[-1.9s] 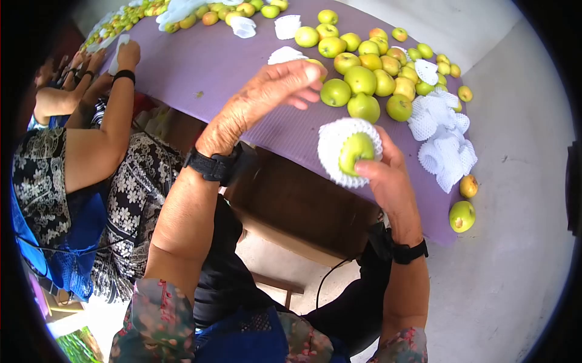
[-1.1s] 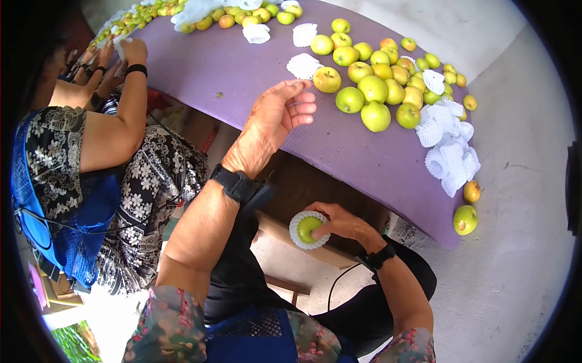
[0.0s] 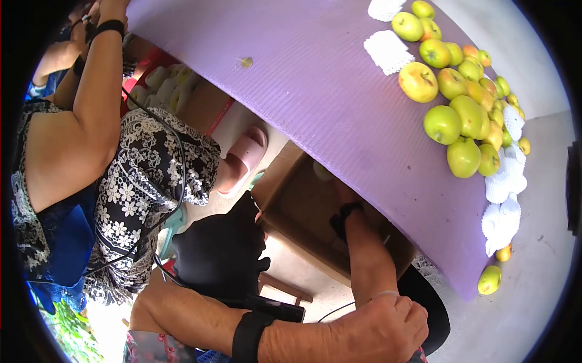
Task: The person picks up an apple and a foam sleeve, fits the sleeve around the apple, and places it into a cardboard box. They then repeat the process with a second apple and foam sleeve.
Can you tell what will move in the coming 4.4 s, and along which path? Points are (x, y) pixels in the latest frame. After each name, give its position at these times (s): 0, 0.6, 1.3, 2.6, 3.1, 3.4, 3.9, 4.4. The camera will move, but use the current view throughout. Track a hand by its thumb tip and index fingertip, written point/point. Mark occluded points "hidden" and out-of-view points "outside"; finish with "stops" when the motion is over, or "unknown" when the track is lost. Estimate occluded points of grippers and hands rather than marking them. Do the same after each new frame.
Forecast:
left hand: (403, 338)/(413, 321) (380, 335)/(390, 318) (380, 336)/(388, 320) (430, 266)/(437, 255) (447, 255)/(456, 241) (494, 250)/(495, 236) (407, 58)/(365, 21) (412, 62)/(375, 25)
right hand: (336, 169)/(340, 161) (323, 168)/(323, 160) (327, 167)/(328, 158) (329, 264)/(324, 239) (364, 279)/(359, 254) (373, 283)/(367, 249) (390, 282)/(378, 249) (395, 284)/(384, 249)

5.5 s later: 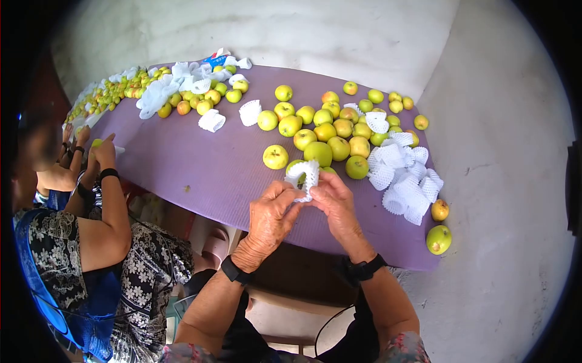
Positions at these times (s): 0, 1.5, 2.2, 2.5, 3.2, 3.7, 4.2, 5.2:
green apple: (327, 173) (327, 173) (324, 192) (324, 200) (326, 185) (286, 201) (291, 198) (286, 192)
white foam net sleeve: (304, 180) (268, 198) (269, 194) (271, 192) (273, 188) (273, 185) (277, 183) (284, 176)
left hand: (299, 207)/(302, 195) (258, 192)/(251, 186) (261, 188)/(254, 178) (262, 187)/(253, 178) (262, 186)/(255, 177) (275, 193)/(269, 186) (272, 183)/(269, 184) (287, 191)/(278, 175)
right hand: (312, 188)/(311, 173) (326, 190)/(334, 165) (323, 186)/(334, 179) (323, 201)/(323, 184) (320, 197)/(328, 169) (284, 225)/(289, 178) (289, 218)/(292, 180) (298, 207)/(305, 168)

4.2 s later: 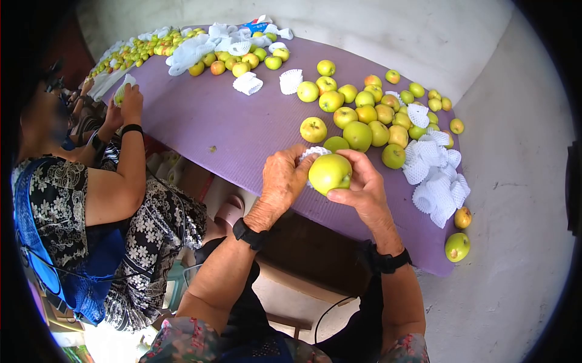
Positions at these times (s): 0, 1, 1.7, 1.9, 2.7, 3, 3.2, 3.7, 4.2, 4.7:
green apple: (330, 174) (326, 167) (328, 159) (331, 163) (339, 178) (332, 173) (334, 174) (330, 173) (342, 170) (347, 167)
white foam net sleeve: (314, 156) (326, 150) (340, 152) (336, 149) (344, 161) (334, 159) (336, 160) (332, 158) (343, 159) (339, 154)
left hand: (312, 155)/(308, 156) (332, 165)/(319, 147) (316, 151)/(329, 143) (328, 159)/(326, 140) (346, 185)/(336, 152) (337, 181)/(330, 147) (341, 183)/(332, 148) (336, 174)/(327, 147) (336, 164)/(331, 150) (331, 177)/(322, 155)
right hand: (329, 195)/(335, 155) (340, 184)/(351, 145) (350, 167)/(345, 161) (348, 168)/(345, 161) (363, 171)/(366, 161) (356, 177)/(359, 167) (354, 178)/(357, 170) (343, 185)/(347, 170) (337, 184)/(353, 159) (343, 179)/(356, 154)

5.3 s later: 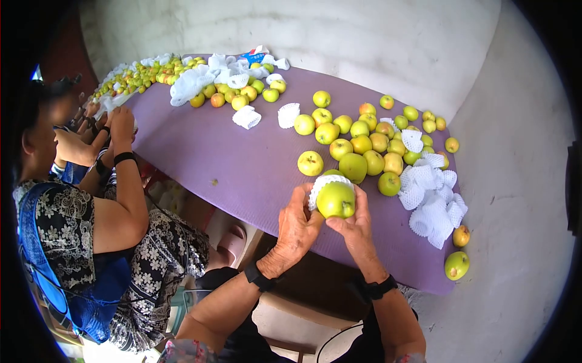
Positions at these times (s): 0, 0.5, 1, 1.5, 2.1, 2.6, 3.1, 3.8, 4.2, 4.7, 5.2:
green apple: (336, 201) (345, 197) (337, 198) (323, 200) (322, 192) (313, 189) (320, 200) (318, 196) (326, 193) (334, 209) (334, 208)
white foam net sleeve: (327, 188) (335, 186) (333, 187) (317, 188) (318, 182) (311, 185) (319, 195) (318, 190) (326, 187) (336, 202) (333, 203)
left hand: (317, 208)/(312, 187) (323, 216)/(318, 187) (330, 211)/(316, 182) (328, 210)/(305, 173) (326, 206)/(306, 176) (318, 203)/(306, 173) (324, 212)/(316, 180) (326, 208)/(311, 176) (321, 193)/(312, 180) (318, 201)/(317, 188) (315, 189)/(310, 184)
right hand: (327, 220)/(345, 182) (331, 217)/(354, 183) (325, 217)/(349, 182) (311, 221)/(334, 181) (318, 209)/(340, 179) (354, 194)/(349, 178) (347, 194)/(343, 187) (338, 193)/(339, 188) (323, 210)/(339, 177) (322, 225)/(343, 187) (323, 216)/(342, 185)

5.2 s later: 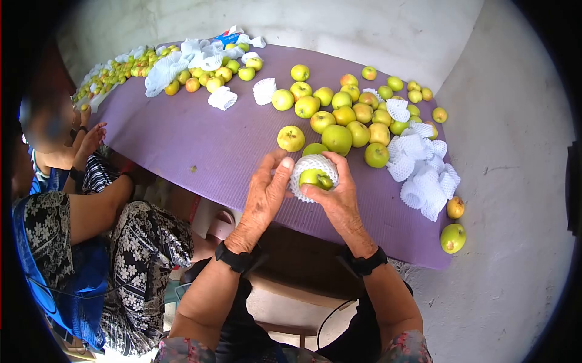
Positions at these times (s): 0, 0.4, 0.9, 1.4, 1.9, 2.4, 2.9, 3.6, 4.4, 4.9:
green apple: (315, 180) (309, 197) (308, 175) (300, 171) (302, 172) (320, 171) (312, 173) (319, 169) (314, 171) (321, 173)
white foam net sleeve: (314, 174) (305, 194) (307, 175) (298, 171) (301, 171) (317, 169) (309, 172) (315, 167) (312, 171) (316, 173)
left hand: (291, 159)/(288, 155) (307, 197)/(298, 168) (306, 175)/(300, 155) (298, 172)/(286, 148) (304, 175)/(288, 150) (287, 158)/(300, 150) (278, 157)/(287, 161) (282, 154)/(293, 159) (279, 160)/(288, 164) (285, 165)/(293, 167)
right hand: (303, 189)/(323, 155) (303, 216)/(305, 158) (304, 206)/(322, 150) (316, 176)/(319, 162) (316, 181)/(324, 162) (301, 193)/(336, 141) (294, 196)/(326, 144) (297, 194)/(332, 141) (292, 194)/(336, 139) (298, 193)/(339, 140)

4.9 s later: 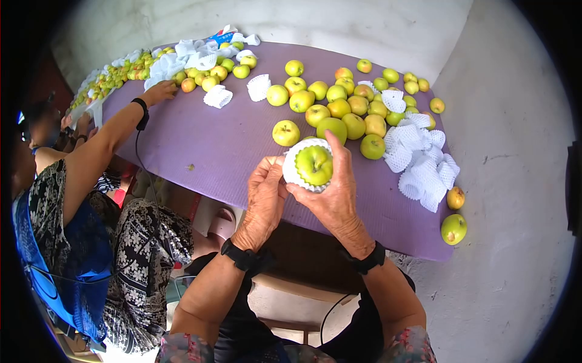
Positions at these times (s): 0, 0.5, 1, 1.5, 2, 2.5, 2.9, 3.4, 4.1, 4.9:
green apple: (313, 165) (308, 167) (286, 167) (289, 175) (257, 276) (300, 241) (291, 235) (282, 238) (272, 238) (268, 237)
white foam net sleeve: (308, 165) (306, 167) (286, 167) (288, 174) (255, 275) (300, 241) (291, 235) (282, 238) (272, 238) (268, 237)
left hand: (277, 159)/(286, 161) (280, 153)/(299, 150) (274, 158)/(279, 147) (272, 165)/(274, 146) (190, 141)/(207, 139) (194, 147)/(204, 145) (191, 150)/(203, 145) (200, 149)/(212, 147) (208, 155)/(221, 151) (229, 159)/(241, 157)
right hand: (291, 186)/(328, 132) (291, 188)/(322, 133) (297, 175)/(316, 144) (292, 179)/(294, 157) (264, 283)/(250, 255) (302, 241)/(302, 231) (292, 236)/(293, 228) (283, 236)/(282, 233) (274, 236)/(276, 233) (274, 233)/(278, 227)

